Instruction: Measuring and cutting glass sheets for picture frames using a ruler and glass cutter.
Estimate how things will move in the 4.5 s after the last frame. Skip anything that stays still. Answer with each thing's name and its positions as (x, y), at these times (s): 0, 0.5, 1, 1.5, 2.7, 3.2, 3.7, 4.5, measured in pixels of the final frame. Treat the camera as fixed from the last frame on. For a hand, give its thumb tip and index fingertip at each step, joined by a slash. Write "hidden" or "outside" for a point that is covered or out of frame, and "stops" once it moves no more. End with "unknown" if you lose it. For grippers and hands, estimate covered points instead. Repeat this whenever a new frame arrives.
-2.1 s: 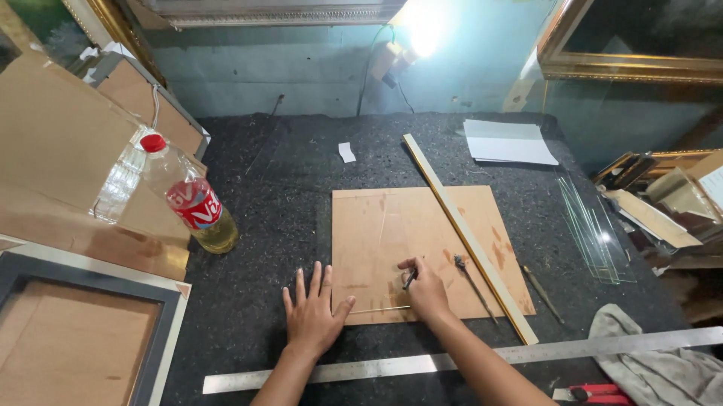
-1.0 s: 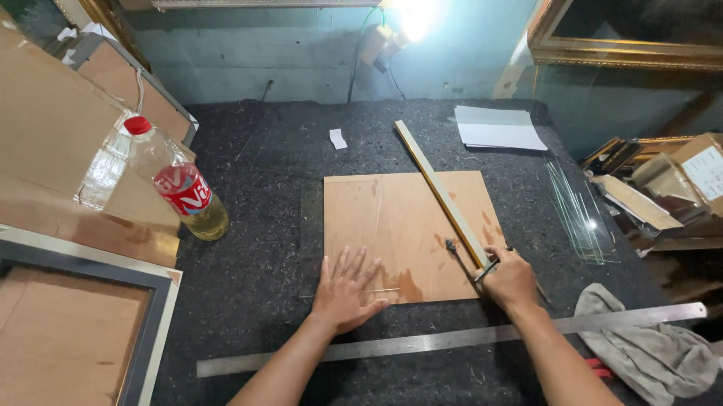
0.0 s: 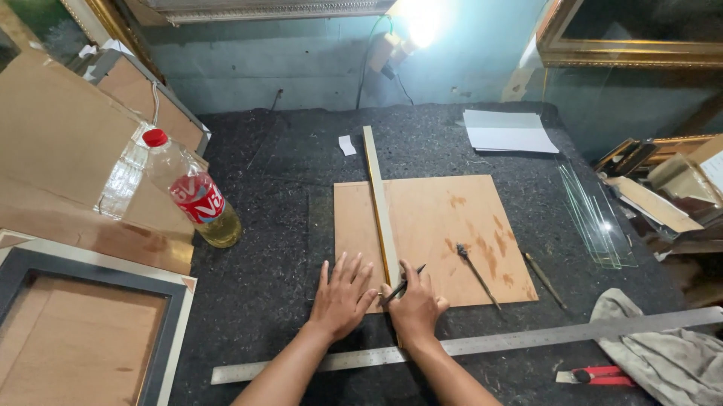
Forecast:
black pen: (403, 284) (508, 269) (514, 267) stops
thin dark oil brush: (479, 276) (479, 276) (478, 261) (407, 283) (396, 296) stops
left hand: (376, 290)/(372, 263) (405, 291)/(399, 271) (396, 275)/(389, 256) (386, 242)/(376, 214) (394, 237)/(384, 202) (395, 239)/(384, 203) (396, 248)/(384, 204) (392, 252)/(384, 202)
right hand: (384, 285)/(402, 261) (521, 278)/(497, 253) (479, 271)/(486, 283) (407, 291)/(421, 308) (390, 309)/(409, 296) stops

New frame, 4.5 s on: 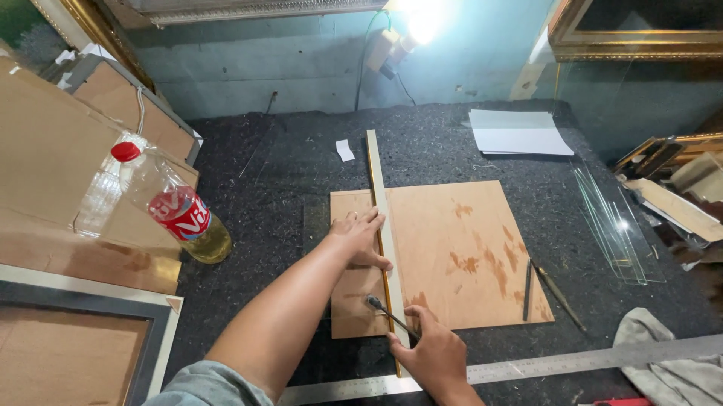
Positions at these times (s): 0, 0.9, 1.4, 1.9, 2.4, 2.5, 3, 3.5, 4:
thin dark oil brush: (395, 319) (396, 320) (395, 320) (395, 320) (435, 287) (432, 298) (425, 300) (396, 205) (401, 197)
right hand: (391, 337)/(407, 315) (389, 338)/(408, 315) (390, 338)/(407, 315) (390, 340)/(408, 317) (448, 305)/(437, 307) (439, 306)/(435, 297) (423, 304)/(418, 303) (392, 184)/(394, 195) (397, 198)/(394, 196)

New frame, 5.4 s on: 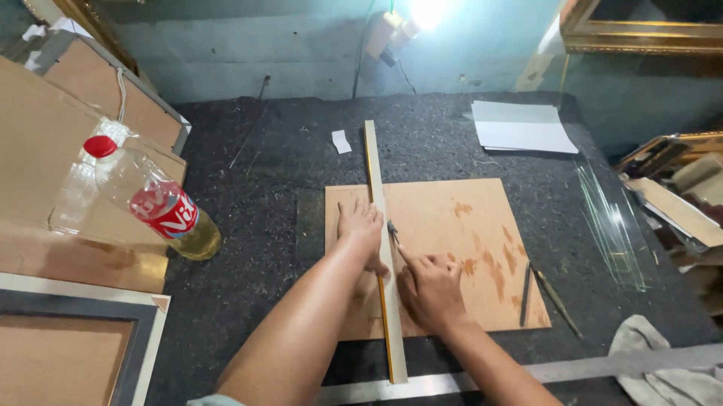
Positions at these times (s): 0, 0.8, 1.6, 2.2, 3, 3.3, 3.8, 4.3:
thin dark oil brush: (403, 253) (453, 331) (474, 293) stops
brass-handled glass cutter: (556, 301) (556, 301) (549, 280) (441, 295) (395, 244) (385, 183) (402, 288) (409, 309)
left hand: (386, 269)/(382, 214) (389, 277)/(380, 217) (392, 277)/(381, 216) (392, 277)/(381, 216) (384, 268)/(381, 214) (375, 246)/(377, 212) (379, 263)/(381, 218) (383, 271)/(381, 218)
right hand: (405, 271)/(396, 249) (468, 349)/(450, 328) (542, 282)/(544, 286) (441, 296)/(432, 286) (394, 247)/(407, 240) (392, 193)/(390, 185) (405, 291)/(411, 281) (408, 314)/(415, 304)

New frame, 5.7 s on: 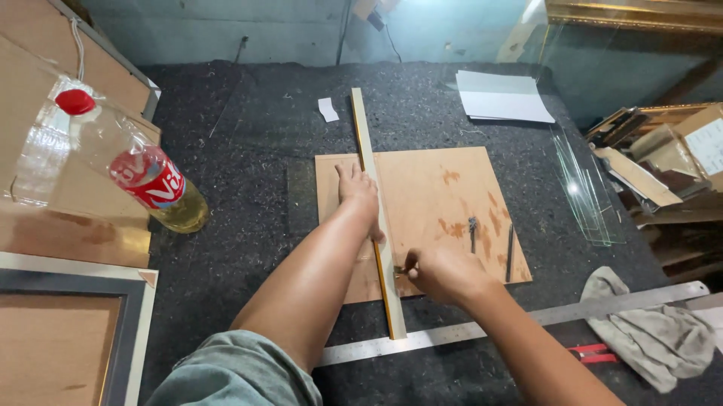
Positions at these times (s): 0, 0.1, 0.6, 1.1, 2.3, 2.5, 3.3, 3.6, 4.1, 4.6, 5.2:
long wooden straightedge with gold edge: (375, 201) (376, 201) (371, 198) (372, 197) (374, 201) (373, 200) (373, 199) (374, 198) (375, 204) (375, 211) (412, 188)
brass-handled glass cutter: (404, 271) (404, 269) (381, 176) (375, 158) (374, 156) (373, 154) (374, 155) (374, 156) (401, 287) (399, 290) (459, 264)
left hand: (376, 222)/(375, 183) (377, 228)/(373, 183) (371, 206)/(372, 178) (368, 214)/(373, 177) (379, 239)/(371, 184) (377, 241)/(370, 182) (372, 229)/(373, 181) (368, 216)/(375, 179) (382, 242)/(374, 183) (388, 245)/(373, 191) (295, 264)/(266, 252)
right hand: (408, 273)/(407, 270) (408, 274)/(404, 268) (388, 175)/(388, 174) (388, 158)/(381, 155) (383, 146)/(380, 150) (381, 140)/(377, 146) (377, 145)/(379, 148) (373, 150)/(379, 150) (404, 296)/(399, 293) (385, 316)/(411, 304) (435, 281)/(481, 231)

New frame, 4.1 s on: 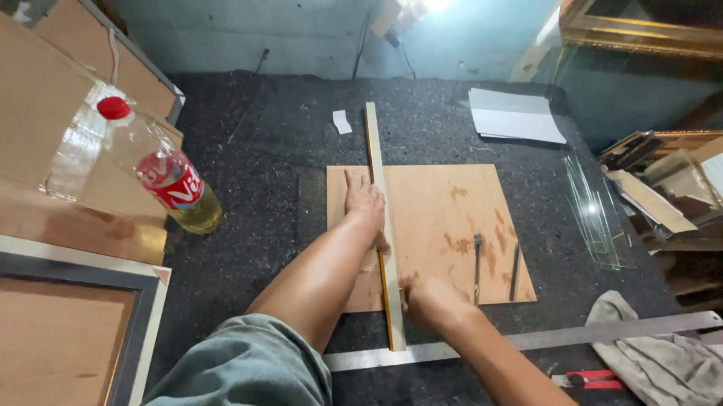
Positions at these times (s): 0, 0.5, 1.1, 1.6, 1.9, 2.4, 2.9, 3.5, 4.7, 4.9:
long wooden straightedge with gold edge: (383, 214) (383, 221) (420, 201) stops
brass-handled glass cutter: (404, 298) (402, 303) (465, 281) (472, 284) stops
left hand: (388, 252)/(383, 194) (394, 255)/(382, 202) (302, 268)/(275, 255) (316, 262)/(302, 264) (313, 265)/(319, 262) (310, 269)/(315, 265) (305, 268)/(312, 264) (305, 269)/(311, 264) (290, 219)/(283, 196) (296, 213)/(294, 199)
right hand: (407, 307)/(403, 303) (388, 326)/(414, 315) (439, 294)/(487, 246) (403, 282)/(409, 264) (414, 275)/(409, 276) (405, 275)/(407, 278) (401, 261)/(412, 274) (400, 262)/(410, 272) (409, 228)/(418, 211) (399, 241)/(408, 225)

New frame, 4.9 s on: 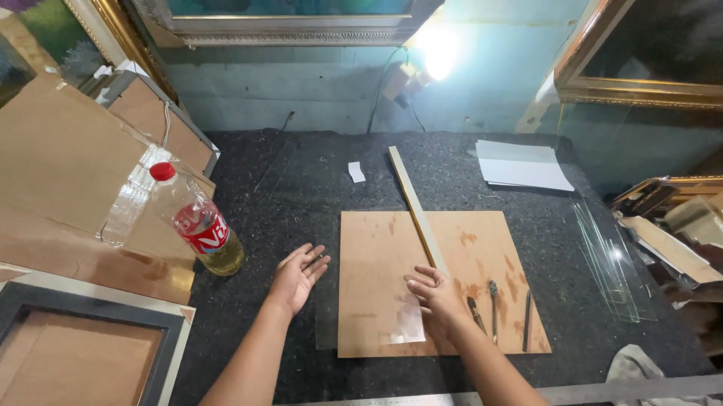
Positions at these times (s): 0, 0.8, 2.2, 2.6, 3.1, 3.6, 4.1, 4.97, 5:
long wooden straightedge with gold edge: (429, 242) (427, 241) (376, 254) stops
clear glass sheet: (367, 280) (347, 279) stops
left hand: (311, 256)/(310, 243) (334, 255)/(329, 230) (384, 284)/(376, 244) (382, 273)/(377, 244) (383, 269)/(372, 232) (384, 273)/(379, 238) stops
right hand: (408, 285)/(418, 268) (450, 325)/(459, 296) (375, 355)/(391, 319) (380, 363)/(393, 330) (378, 366)/(395, 330) (377, 365)/(394, 326) (378, 368)/(393, 329) (377, 372)/(391, 340) (376, 372)/(391, 341)

